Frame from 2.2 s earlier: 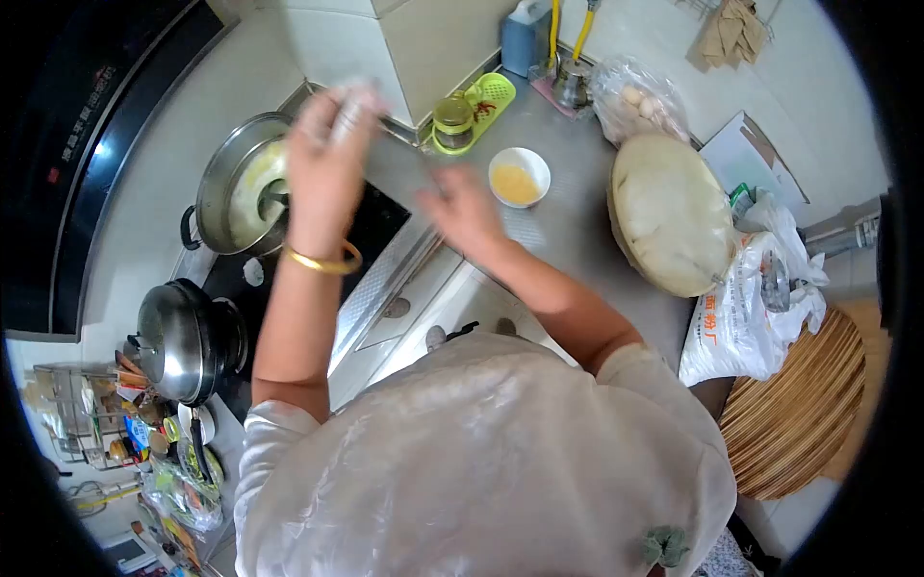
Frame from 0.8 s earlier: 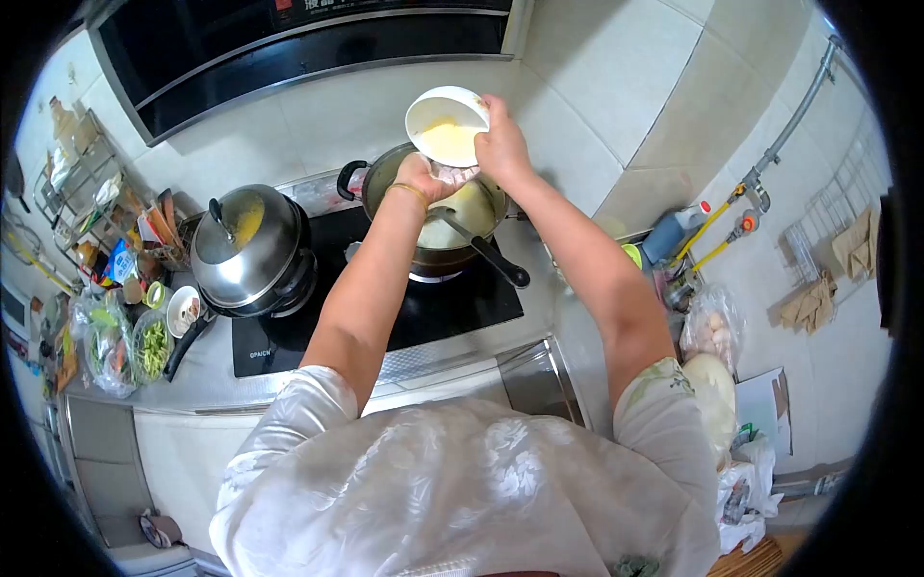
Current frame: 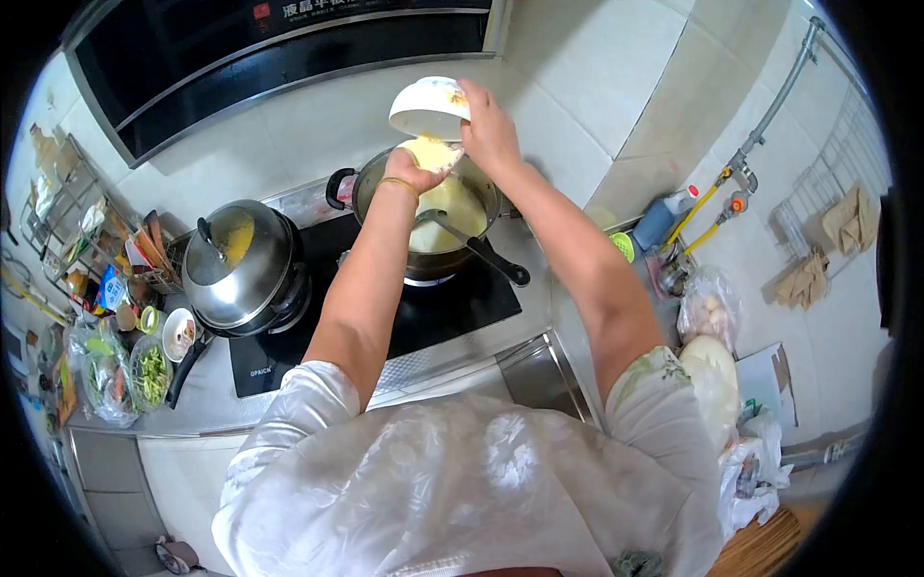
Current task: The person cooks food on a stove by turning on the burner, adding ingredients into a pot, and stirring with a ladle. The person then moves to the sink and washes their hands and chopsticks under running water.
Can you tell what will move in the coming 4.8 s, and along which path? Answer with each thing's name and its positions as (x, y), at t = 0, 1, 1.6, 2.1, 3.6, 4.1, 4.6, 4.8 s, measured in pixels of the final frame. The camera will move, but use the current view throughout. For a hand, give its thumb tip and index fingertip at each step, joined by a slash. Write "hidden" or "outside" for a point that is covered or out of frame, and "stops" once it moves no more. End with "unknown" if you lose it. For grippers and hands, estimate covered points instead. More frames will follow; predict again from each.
small white bowl: (430, 107) (615, 341) (609, 361) stops
steel ladle with black handle: (474, 245) (474, 245) (462, 205) (470, 231) (483, 176) (447, 223) (495, 178) (493, 193)
left hand: (417, 138)/(438, 126) (376, 141)/(396, 132) (364, 132)/(383, 122) (371, 117)/(384, 119) (404, 87)/(395, 87) (399, 90)/(393, 86) (404, 83)/(398, 80) (406, 82)/(402, 77)
right hand: (469, 121)/(467, 84) (628, 345)/(651, 350) (492, 221)/(486, 217) (500, 204)/(499, 212) (512, 201)/(505, 188) (477, 209)/(470, 212) (532, 204)/(523, 188) (511, 216)/(508, 211)

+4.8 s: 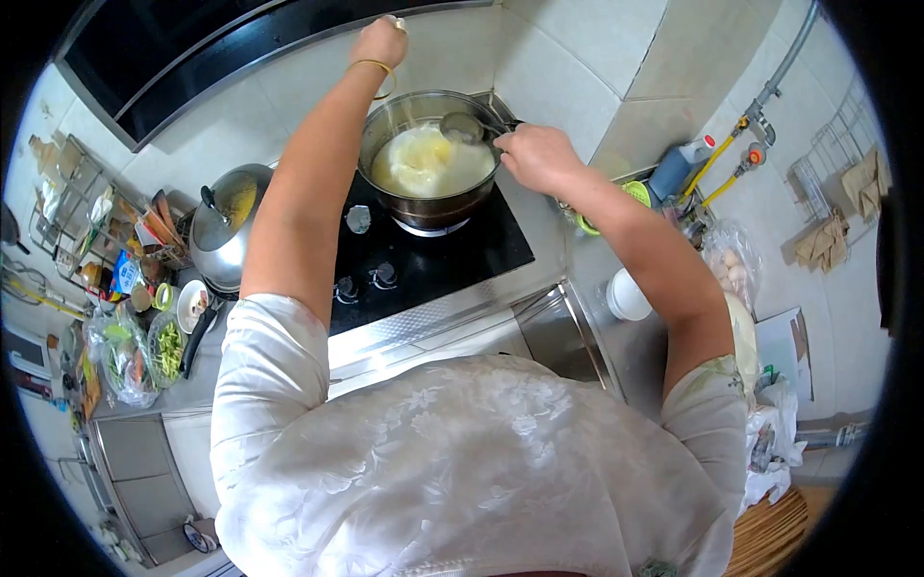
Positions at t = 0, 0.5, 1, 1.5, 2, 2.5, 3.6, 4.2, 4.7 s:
steel ladle with black handle: (492, 131) (467, 152) (480, 118) (456, 178) (514, 125) (464, 174) (464, 152) (526, 121) (444, 165)
left hand: (396, 30)/(393, 26) (378, 33)/(382, 24) (395, 41)/(398, 26) (386, 49)/(391, 19) (403, 67)/(412, 26) (414, 65)/(378, 42) (283, 202)/(295, 194) (312, 218)/(325, 211) (307, 230)/(319, 223)
right hand: (512, 153)/(509, 149) (514, 142)/(506, 146) (510, 148)/(502, 136) (498, 160)/(491, 163) (567, 156)/(556, 141) (508, 181)/(491, 177) (525, 148)/(510, 144) (585, 155)/(575, 141) (488, 173)/(475, 166)

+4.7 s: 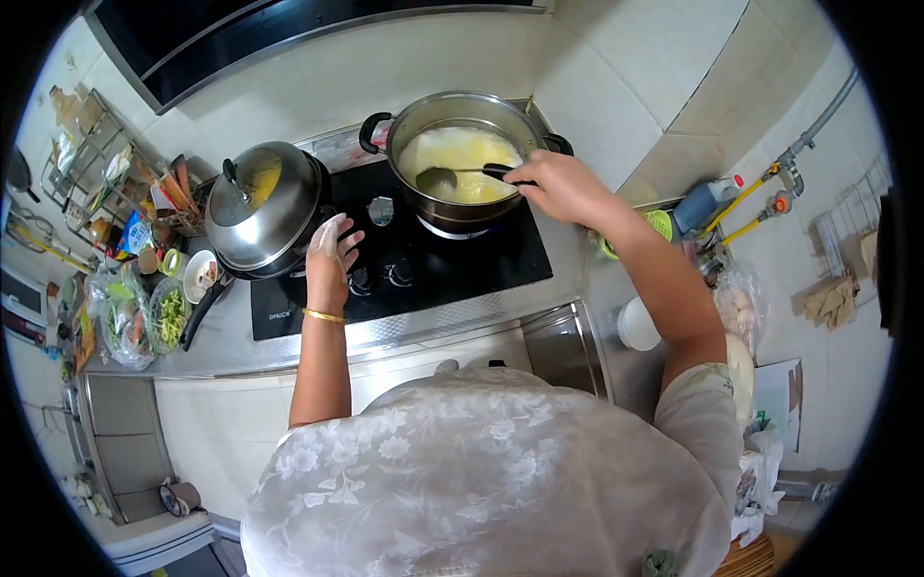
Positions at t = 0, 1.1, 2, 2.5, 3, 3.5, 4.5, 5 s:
steel ladle with black handle: (479, 172) (495, 167) (503, 150) (498, 173) (567, 131) (551, 100) (530, 115) (526, 117)
left hand: (332, 222)/(344, 215) (342, 239)/(351, 233) (349, 241)/(357, 234) (361, 246)/(366, 238) (385, 245)/(391, 237) (376, 251)/(381, 248) (375, 269)/(379, 265) (364, 277)/(368, 272)
right hand: (527, 190)/(514, 180) (559, 165)/(548, 163) (521, 166)/(519, 159) (561, 170)/(550, 168) (625, 181)/(617, 163) (608, 173)/(600, 154) (552, 60)/(565, 69) (549, 61)/(561, 70)

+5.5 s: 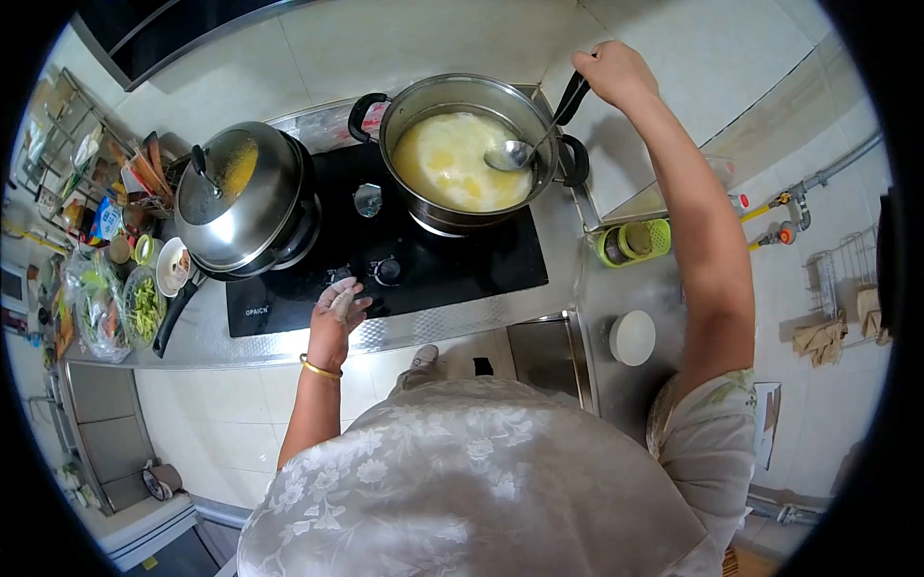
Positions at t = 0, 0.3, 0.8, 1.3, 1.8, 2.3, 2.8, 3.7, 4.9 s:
steel ladle with black handle: (550, 127) (548, 127) (541, 123) (524, 122) (489, 140) (498, 153) (541, 159) (566, 435) (42, 368)
left hand: (348, 289)/(353, 282) (347, 292)/(352, 283) (345, 293)/(350, 285) (348, 293)/(352, 285) (348, 295)/(352, 287) (338, 289)/(344, 280) (326, 298)/(332, 288) (291, 420)/(297, 410) (132, 474)/(137, 473)
right hand: (581, 58)/(598, 75) (579, 63)/(590, 76) (578, 67)/(590, 80) (571, 84)/(579, 92) (536, 101)/(543, 110) (572, 114)/(572, 132) (667, 123)/(661, 157) (702, 469)/(685, 463) unknown

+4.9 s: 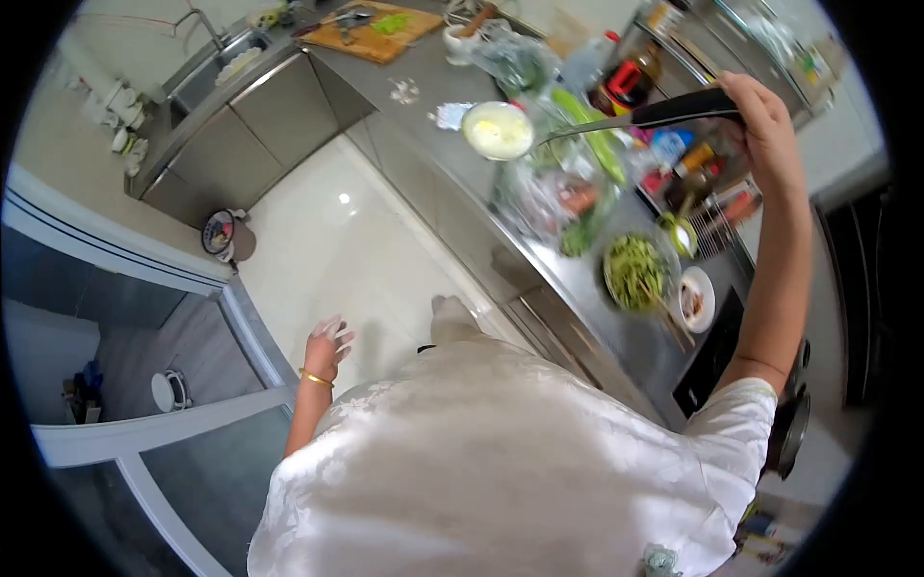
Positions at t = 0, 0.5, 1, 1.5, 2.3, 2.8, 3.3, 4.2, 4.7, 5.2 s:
steel ladle with black handle: (601, 124) (352, 2) (225, 36) (178, 40) (419, 208) (662, 510) (699, 546) (791, 469) (789, 461) (800, 463)
left hand: (336, 324)/(336, 322) (269, 252)/(275, 258) (201, 201)/(208, 209) (204, 190)/(211, 199) (366, 195)/(370, 199) (591, 368)/(589, 373) (677, 447)/(671, 447) (738, 465)/(735, 464) (738, 464)/(735, 461) (734, 479)/(731, 474)
right hand: (727, 76)/(715, 94) outside outside/(231, 1) (176, 43)/(180, 39) (443, 264)/(440, 260) outside/(606, 574) outside/(679, 573) (792, 500)/(792, 495) (789, 485)/(789, 480) (802, 498)/(803, 490)

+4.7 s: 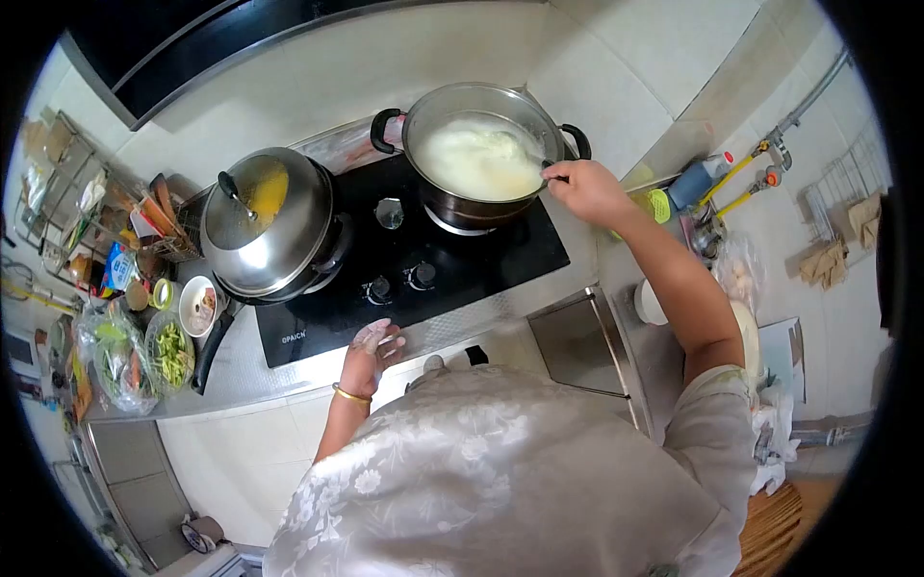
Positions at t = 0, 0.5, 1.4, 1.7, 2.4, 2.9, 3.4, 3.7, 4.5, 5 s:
steel ladle with black handle: (533, 157) (537, 136) (503, 159) (510, 183) (559, 198) (534, 189) (552, 203) stops
left hand: (382, 328)/(388, 323) (397, 349)/(401, 341) (385, 355)/(391, 347) (384, 350)/(390, 343) (427, 365)/(427, 357) (421, 439)/(422, 431) (372, 471)/(375, 466) (379, 478)/(384, 474) (387, 472)/(392, 467) (390, 469)/(394, 464)
right hand: (559, 184)/(548, 180) (618, 155)/(600, 145) (539, 174)/(533, 175) (578, 182)/(562, 178) (626, 255)/(616, 248) (596, 246)/(591, 238) (419, 296)/(434, 274) (411, 273)/(435, 264) (410, 276)/(428, 264) (411, 277)/(423, 264)

